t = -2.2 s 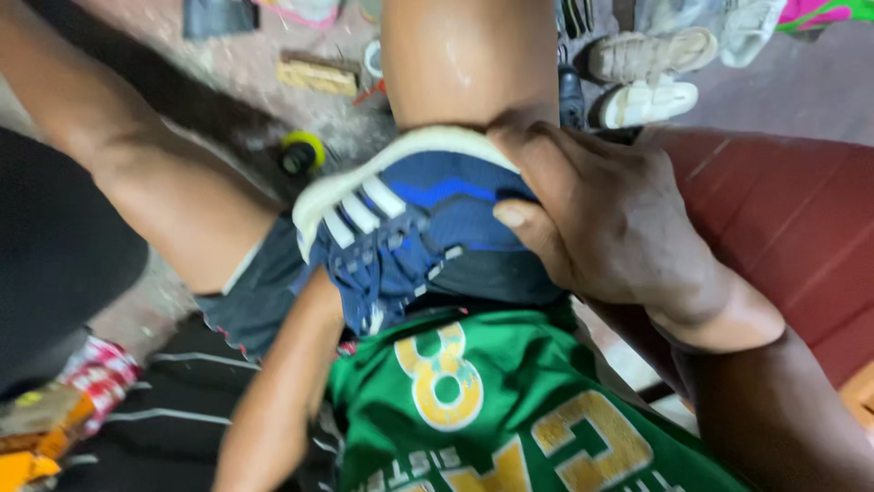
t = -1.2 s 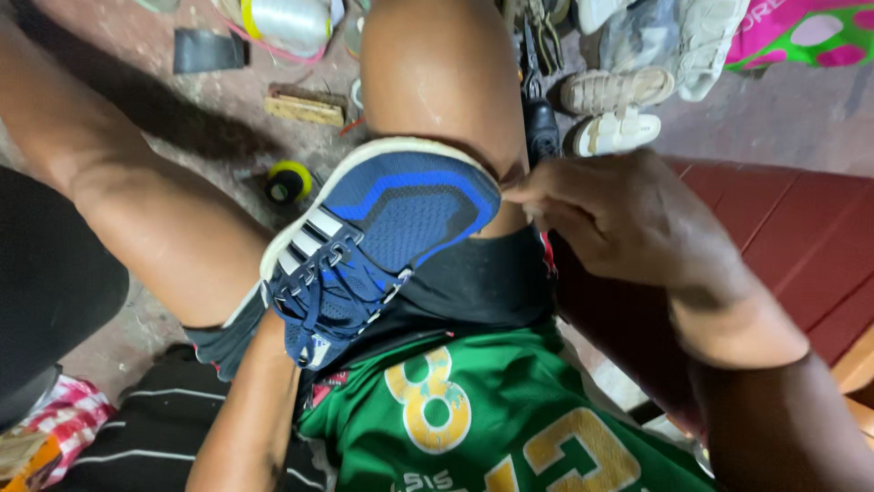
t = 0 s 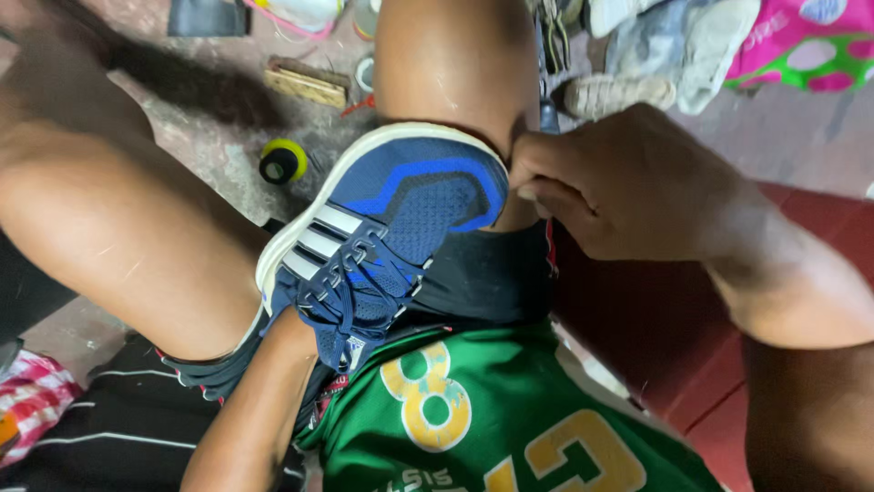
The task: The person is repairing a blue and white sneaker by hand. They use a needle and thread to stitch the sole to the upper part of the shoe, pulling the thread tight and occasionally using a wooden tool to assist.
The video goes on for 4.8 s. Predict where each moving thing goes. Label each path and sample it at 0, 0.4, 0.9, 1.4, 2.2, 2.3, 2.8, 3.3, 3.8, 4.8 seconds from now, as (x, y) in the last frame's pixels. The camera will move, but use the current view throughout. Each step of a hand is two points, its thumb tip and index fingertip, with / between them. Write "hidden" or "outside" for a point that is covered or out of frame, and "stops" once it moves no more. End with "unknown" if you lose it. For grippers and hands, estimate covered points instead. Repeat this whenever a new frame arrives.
blue and white sneaker: (376, 235) (367, 234) (360, 233) (354, 232) (374, 264) (368, 259) (396, 266) (393, 264) (391, 258) (339, 291)
black thread: (496, 220) (496, 220) (496, 220) (496, 220) hidden hidden hidden hidden hidden (504, 188)
left hand: (394, 271)/(391, 246) (393, 271)/(392, 246) (394, 251)/(392, 228) (401, 229)/(401, 204) (376, 263)/(368, 230) (383, 267)/(377, 230) (429, 277)/(417, 225) (419, 278)/(412, 237) (417, 282)/(416, 248) (315, 348)/(316, 336)
right hand: (526, 194)/(529, 185) (515, 199)/(523, 194) (518, 198)/(514, 189) (490, 216)/(495, 210) (495, 213)/(515, 193) (488, 220)/(521, 192) (511, 204)/(546, 180) (504, 234)/(492, 167) (459, 214)/(463, 136) (509, 193)/(551, 155)

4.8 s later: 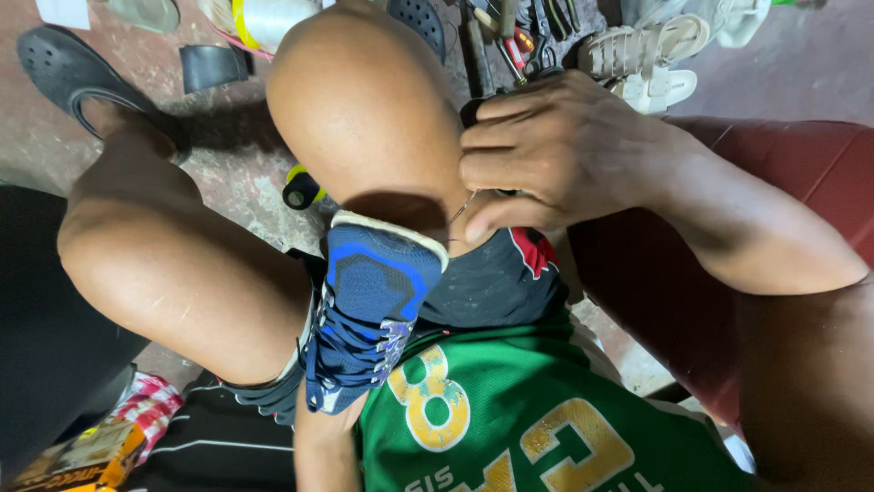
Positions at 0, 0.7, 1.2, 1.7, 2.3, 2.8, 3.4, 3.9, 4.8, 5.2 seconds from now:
blue and white sneaker: (371, 303) (395, 251) (403, 299) (361, 282) stops
wooden-handled stitching awl: (481, 195) hidden hidden (524, 227) (521, 225) (504, 226) (504, 219) (502, 213) (497, 181) (483, 167)
black thread: (452, 225) (456, 229) (465, 248) (442, 250) (450, 243) (441, 252) (429, 262) (433, 239) hidden hidden
left hand: (354, 358)/(356, 346) (455, 249)/(428, 230) (414, 238)/(399, 224) (410, 269)/(408, 198) (431, 268)/(433, 206) (424, 288)/(440, 229) (414, 253)/(394, 234) (378, 283)/(339, 244) (329, 389)/(336, 390) (366, 385)/(353, 376)
right hand: (468, 223)/(506, 179) (469, 221)/(480, 197) (468, 279)/(449, 228) (456, 259)/(457, 246) (450, 247)/(453, 226) (448, 256)/(428, 220) (454, 272)/(431, 227) (437, 225)/(445, 217) (461, 149)/(463, 136) (449, 119)/(463, 130)

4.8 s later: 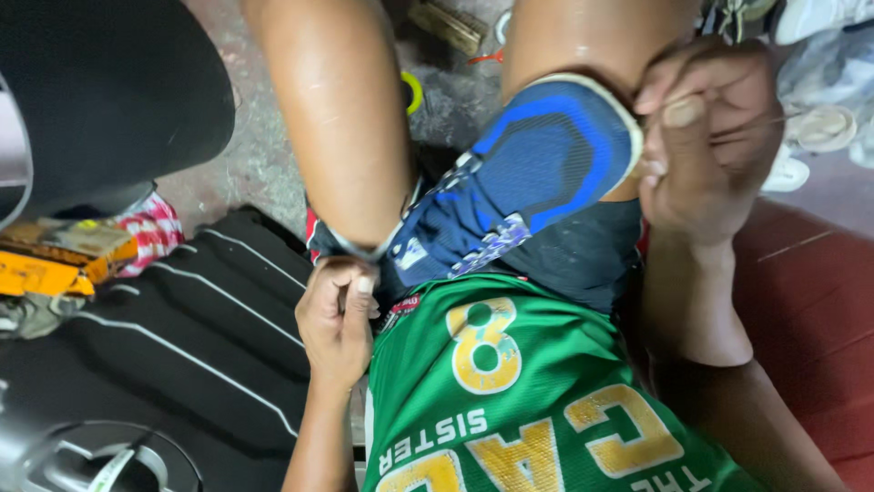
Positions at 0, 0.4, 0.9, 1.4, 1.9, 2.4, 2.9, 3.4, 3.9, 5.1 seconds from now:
wooden-handled stitching awl: (690, 148) (669, 133) (655, 135) (646, 134) (666, 139) (671, 134) (676, 128) (666, 136) (660, 134) (629, 134)
left hand: (364, 276)/(367, 281) (406, 289)/(395, 275) (390, 273)/(389, 263) (389, 277)/(391, 284) (305, 288)/(294, 318) (396, 258)/(394, 255) (315, 257)/(327, 255) (420, 248)/(409, 239) (406, 269)/(396, 284) (336, 276)/(342, 295)
right hand: (685, 97)/(683, 89) (676, 68)/(674, 88) (665, 80)/(665, 84) (651, 76)/(654, 77) (626, 112)/(618, 111) (632, 114)/(628, 119) (665, 101)/(661, 90) (645, 113)/(650, 92) (602, 106)/(614, 100) (569, 105)/(584, 95)

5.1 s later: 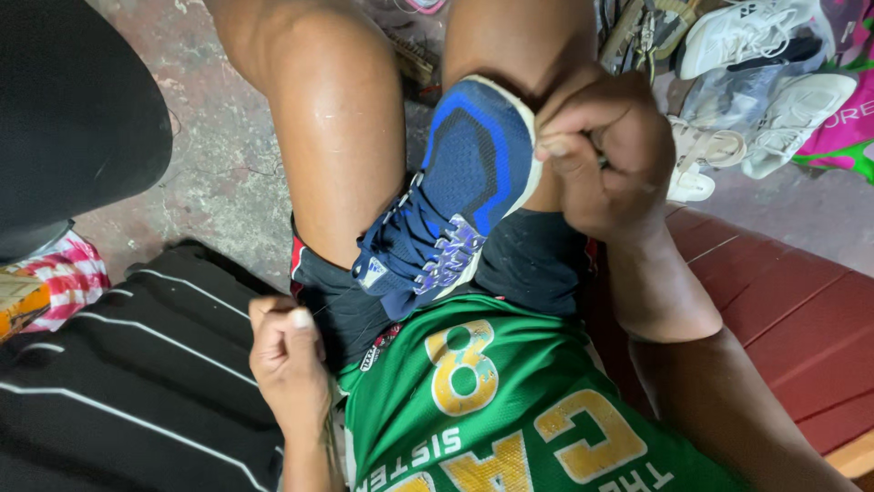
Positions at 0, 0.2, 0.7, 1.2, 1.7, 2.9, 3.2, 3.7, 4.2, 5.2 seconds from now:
blue and white sneaker: (451, 202) (451, 202) (451, 202) (451, 202) (451, 202) (486, 185) (480, 198) (485, 221) (506, 213) (466, 218)
wooden-handled stitching awl: (602, 161) (615, 158) (605, 181) (605, 167) hidden (643, 146) (660, 161) (664, 194) (636, 196) (559, 201)
black thread: hidden hidden hidden hidden hidden (522, 139) (551, 126) (288, 215) (294, 238) (299, 241)
left hand: (305, 308)/(312, 327) (302, 308)/(301, 302) (378, 305)/(359, 336) (364, 291)/(374, 283) (411, 289)/(406, 280) (561, 194)/(477, 38) (533, 224)/(482, 51) (482, 283)/(514, 51) (509, 283)/(553, 89) (485, 266)/(496, 99)
right hand: (549, 135)/(559, 126) (570, 133)/(577, 112) (554, 153)/(563, 143) (543, 151)/(556, 144) (504, 166)/(514, 171) (614, 108)/(603, 119) (682, 103)/(676, 88) (723, 160)/(684, 145) (753, 184)/(717, 150) (506, 206)/(514, 204)

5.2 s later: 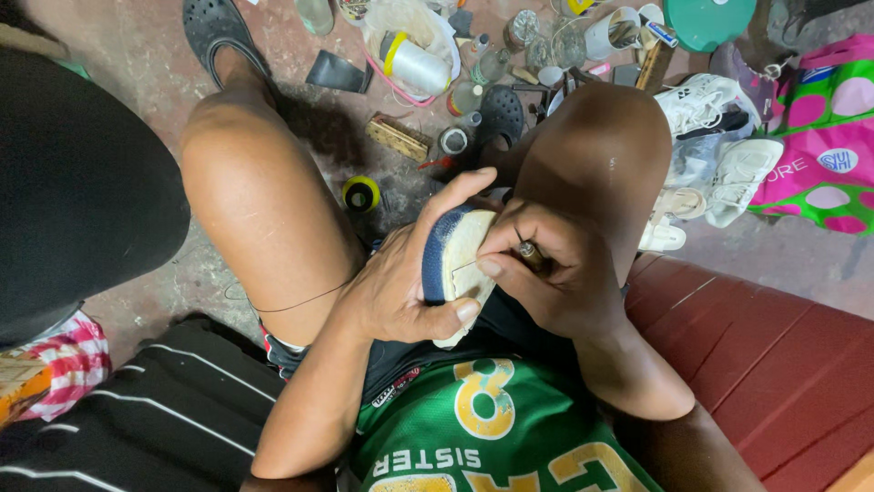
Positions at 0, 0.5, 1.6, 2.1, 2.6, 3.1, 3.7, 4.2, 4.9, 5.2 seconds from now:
blue and white sneaker: (453, 271) (464, 263) (474, 269) (481, 266) (505, 264) (518, 272) (541, 279) (521, 284) (436, 277) (391, 261)
wooden-handled stitching awl: (529, 253) hidden hidden hidden hidden hidden hidden (583, 305) (420, 292) (250, 184)
left hand: (472, 310)/(470, 175) (480, 315)/(470, 183) (505, 325)/(487, 185) (514, 336)/(498, 187) (503, 291)/(520, 179) (535, 294)/(557, 208) (557, 303)/(577, 224) (542, 333)/(561, 211) (395, 303)/(427, 163) (297, 270)/(364, 129)
right hand: (485, 259)/(492, 257) (556, 237)/(527, 218) (532, 288)/(503, 257) (541, 293)/(515, 260) (562, 309)/(538, 266) (582, 312)/(564, 269) (602, 340)/(583, 285) (604, 328)/(589, 291) (483, 287)/(505, 142) (434, 309)/(430, 154)

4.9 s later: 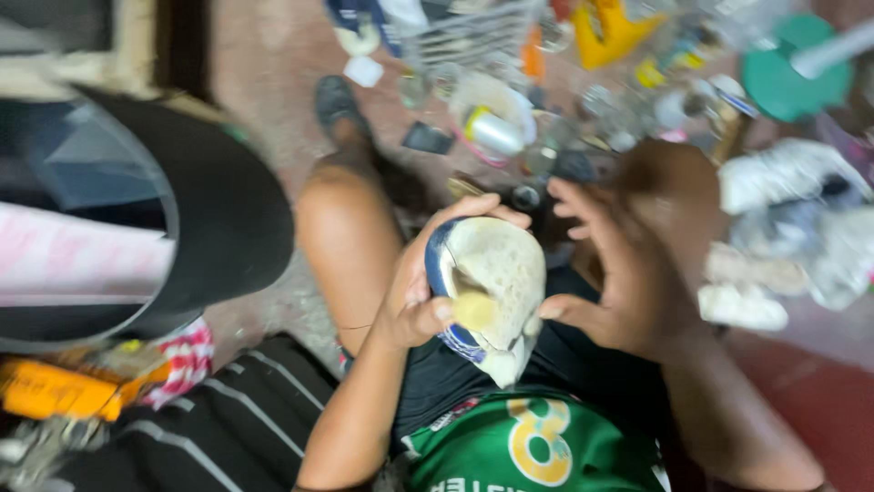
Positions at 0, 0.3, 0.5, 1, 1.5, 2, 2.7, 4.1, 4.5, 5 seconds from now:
blue and white sneaker: (489, 294) (454, 278) (447, 275) (425, 292) (462, 280) (519, 250) (551, 246) (508, 246) (504, 303) (509, 291)
wooden-handled stitching awl: (474, 307) (345, 209) (318, 176) (269, 209) (454, 128) (619, 38) hidden (657, 69) (627, 195) (711, 225)
black thread: (355, 327) hidden hidden hidden hidden hidden (440, 275) (345, 358) (356, 350) (369, 330)
left hand: (452, 312)/(489, 198) (376, 277)/(438, 169) (358, 249)/(418, 159) (330, 270)/(396, 180) (430, 234)/(445, 168) (423, 294)/(402, 225) (412, 287)/(400, 272) (448, 311)/(447, 328) (523, 336)/(516, 295) (523, 307)/(523, 267)
right hand: (533, 311)/(560, 183) (487, 329)/(493, 192) (471, 327)/(500, 186) (452, 351)/(466, 212) (466, 307)/(496, 194) (553, 238)/(540, 191) (594, 201)/(521, 216) (537, 276)/(540, 213) (523, 312)/(508, 214) (550, 289)/(521, 212)

